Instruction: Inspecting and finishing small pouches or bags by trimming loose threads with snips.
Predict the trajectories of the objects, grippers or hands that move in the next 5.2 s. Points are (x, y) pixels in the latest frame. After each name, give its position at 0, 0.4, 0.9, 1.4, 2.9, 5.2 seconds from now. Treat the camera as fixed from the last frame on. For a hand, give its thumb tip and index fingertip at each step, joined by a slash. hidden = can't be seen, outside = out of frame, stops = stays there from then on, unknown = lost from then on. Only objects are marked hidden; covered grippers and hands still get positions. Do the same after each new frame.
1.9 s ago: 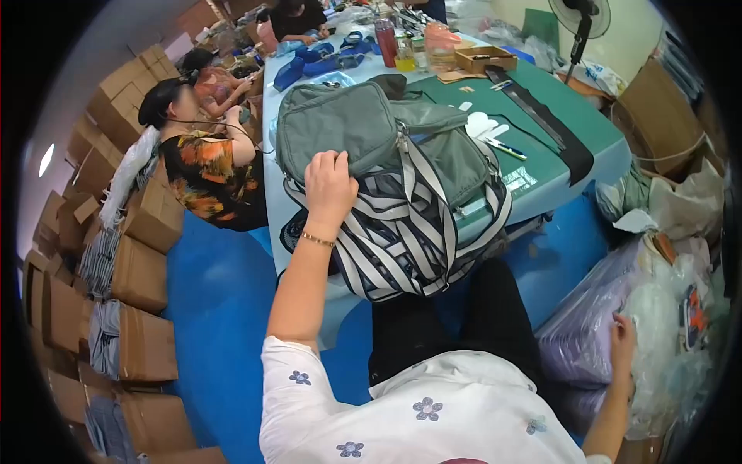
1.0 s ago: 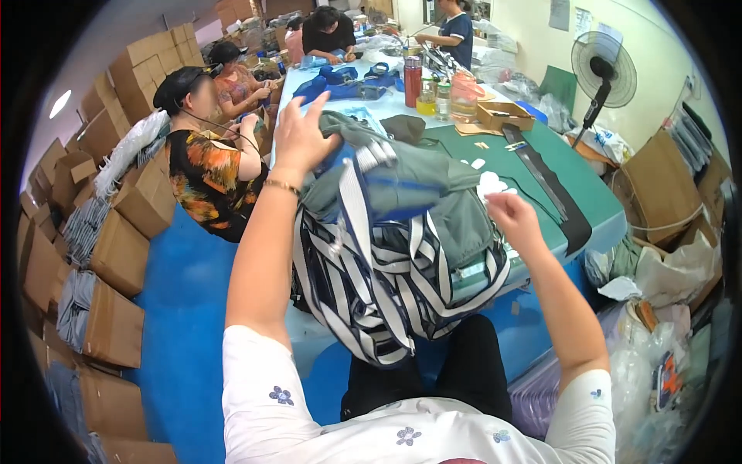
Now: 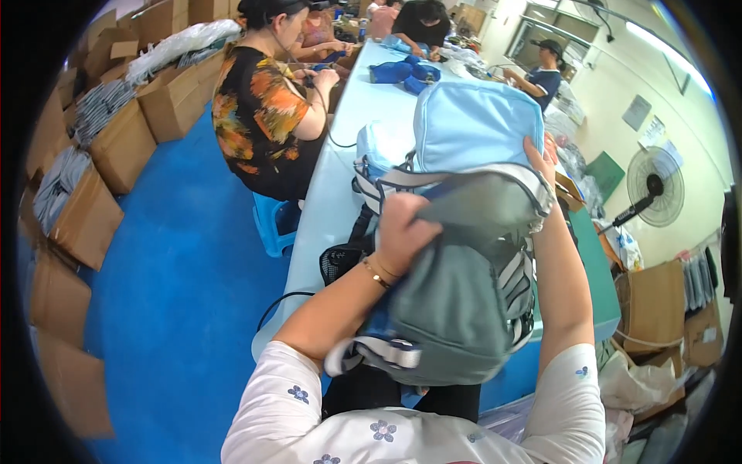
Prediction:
grey-green bag bundle with blue front panel: (454, 284) (198, 226) (240, 3) (475, 177) (499, 195) (499, 195)
light blue pouch with purple mesh: (478, 128) (434, 121) (323, 258) hidden (598, 291) (535, 389)
light blue pouch with striped strap: (380, 148) (380, 148) (380, 148) (380, 148) (394, 59) (488, 56)
left hand: (436, 231)/(431, 219) (370, 171)/(371, 164) (426, 36)/(427, 33) (504, 146)/(508, 142) (375, 57)/(341, 39) unknown
right hand: (525, 138)/(517, 137) (494, 130)/(497, 128) (367, 281)/(379, 258) (371, 293)/(369, 283) (591, 269)/(585, 269) (545, 375)/(525, 369)

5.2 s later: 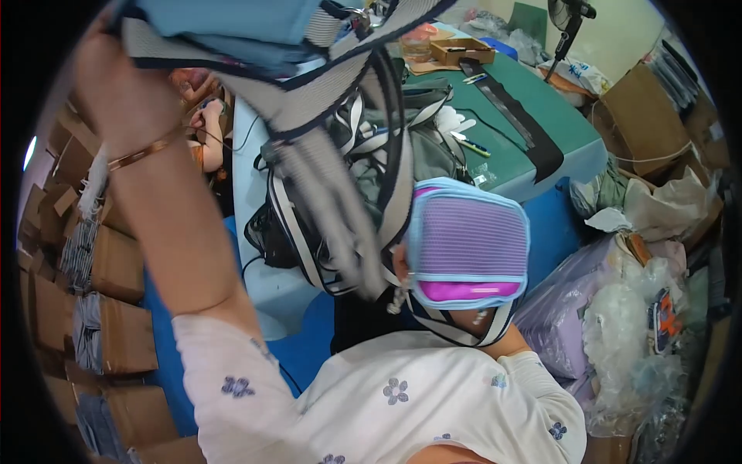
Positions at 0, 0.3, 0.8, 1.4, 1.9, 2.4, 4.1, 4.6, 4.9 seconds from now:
light blue pouch with purple mesh: (467, 244) (529, 239) (497, 290) (541, 261) (444, 293) (448, 297) (463, 298) (464, 296) (474, 304)
light blue pouch with striped strap: (226, 29) (320, 132) (317, 130) (308, 129) stops
right hand: (471, 222)/(438, 226) (509, 239)/(497, 234) (479, 279)/(452, 286) (515, 305)/(530, 293) (490, 311)/(490, 304) (485, 313)/(495, 302) (474, 353)/(475, 352) (468, 342)/(473, 342) (518, 272)/(523, 272)

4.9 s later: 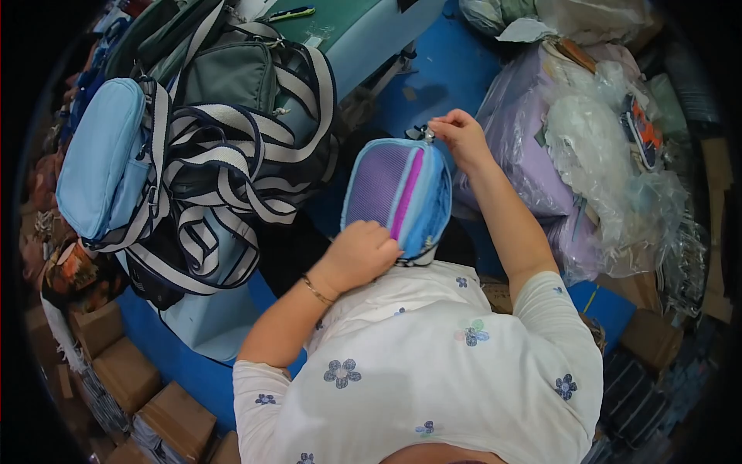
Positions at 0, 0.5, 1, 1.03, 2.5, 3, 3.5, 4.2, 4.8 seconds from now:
light blue pouch with purple mesh: (397, 195) (381, 181) (384, 197) (383, 196) (375, 194) (382, 192) stops
thread snips: (290, 14) (290, 14) hidden hidden (391, 30) (430, 219) (411, 235) (401, 233) (408, 232)
left hand: (392, 253)/(382, 250) (398, 232)/(385, 220) (367, 247)/(364, 228) (360, 247)/(357, 228) (371, 227)/(372, 216) (373, 224)/(374, 212) (371, 228)/(372, 209) (372, 222)/(364, 201) (361, 223)/(349, 204)
right hand: (433, 127)/(441, 123) (429, 230)/(446, 218) (446, 174)/(447, 172) (446, 175)/(447, 172) (395, 24)/(388, 21) (429, 228)/(428, 230) (411, 250)/(417, 230) (405, 246)/(408, 227) (411, 244)/(412, 227)

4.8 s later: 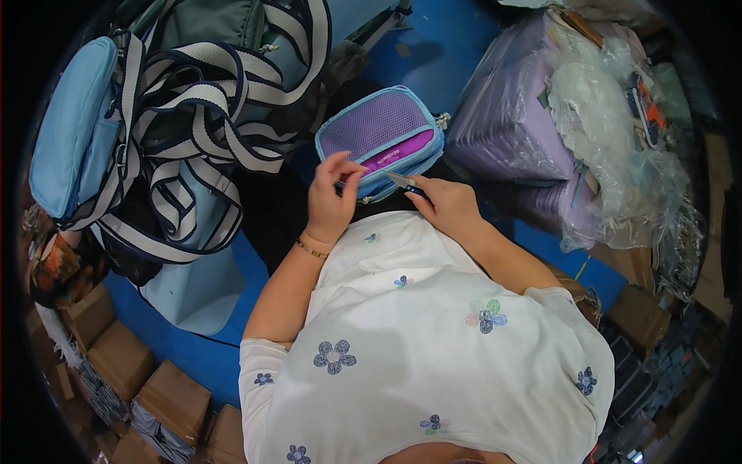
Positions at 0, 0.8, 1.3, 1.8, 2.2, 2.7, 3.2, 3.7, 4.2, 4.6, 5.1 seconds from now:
thread snips: (407, 184) hidden hidden hidden (435, 178) (434, 196) (431, 200) (463, 142) hidden hidden hidden
left hand: (355, 174)/(343, 153) (356, 171)/(345, 172) (363, 176)/(350, 175) (364, 178)/(353, 176) (374, 181)/(364, 177) (382, 185)/(368, 185) (380, 186)/(368, 186) (382, 187)/(369, 182) (371, 186)/(361, 182) (374, 185)/(365, 182) (374, 185)/(366, 178)
right hand: (410, 198)/(411, 180) (424, 181)/(410, 170) (433, 179)/(419, 166) (429, 184)/(419, 171) (437, 186)/(434, 185) (424, 196)/(422, 203) (423, 201)/(420, 205) (458, 153)/(455, 154) (435, 171)/(423, 163) (441, 190)/(428, 178) (443, 185)/(435, 174)

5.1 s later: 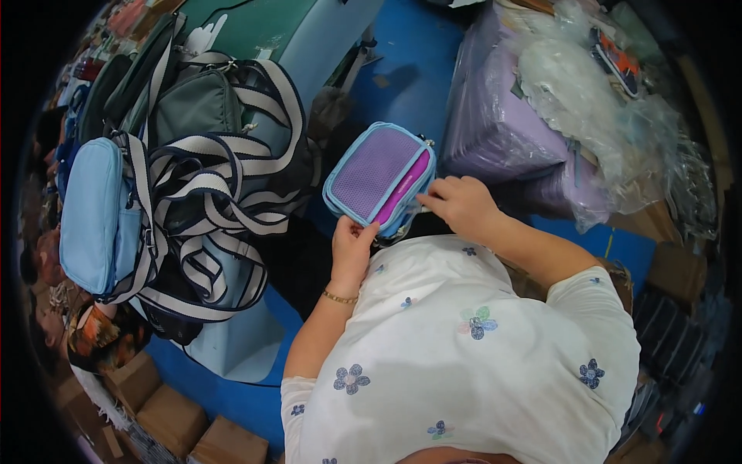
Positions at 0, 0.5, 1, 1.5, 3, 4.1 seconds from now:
light blue pouch with purple mesh: (380, 177) (385, 178) (392, 189) (391, 186) (388, 186) (399, 186)
thread snips: hidden (432, 103) (419, 114) (412, 115) (417, 114) (393, 197)
left hand: (377, 222)/(369, 217) (382, 233)/(373, 221) (353, 214)/(337, 197) (342, 190)/(340, 187) (316, 181)/(311, 173) (388, 211)/(371, 183)
right hand: (439, 206)/(428, 198) (422, 115)/(421, 111) (413, 131)/(414, 128) (405, 134)/(411, 125) (405, 121)/(414, 113) (425, 192)/(413, 184)

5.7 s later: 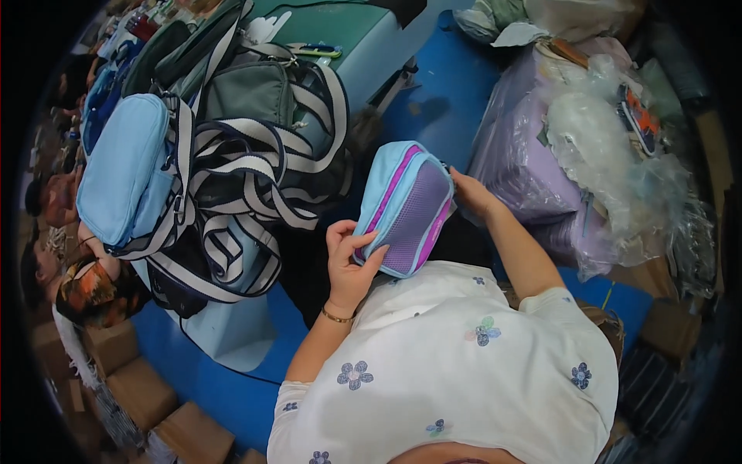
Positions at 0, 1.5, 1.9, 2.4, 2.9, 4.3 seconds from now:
light blue pouch with purple mesh: (406, 209) (405, 221) (405, 223) (395, 233) (391, 243) (382, 218)
left hand: (386, 251)/(376, 237) (382, 211)/(388, 189) (382, 197)/(378, 182) (374, 226)/(361, 231) (368, 237)/(354, 239) (312, 196)/(325, 201)
right hand: (448, 168)/(432, 177) (424, 183)/(417, 178) (417, 193)/(413, 179) (414, 218)/(422, 190) (419, 217)/(414, 205) (425, 207)/(417, 203)

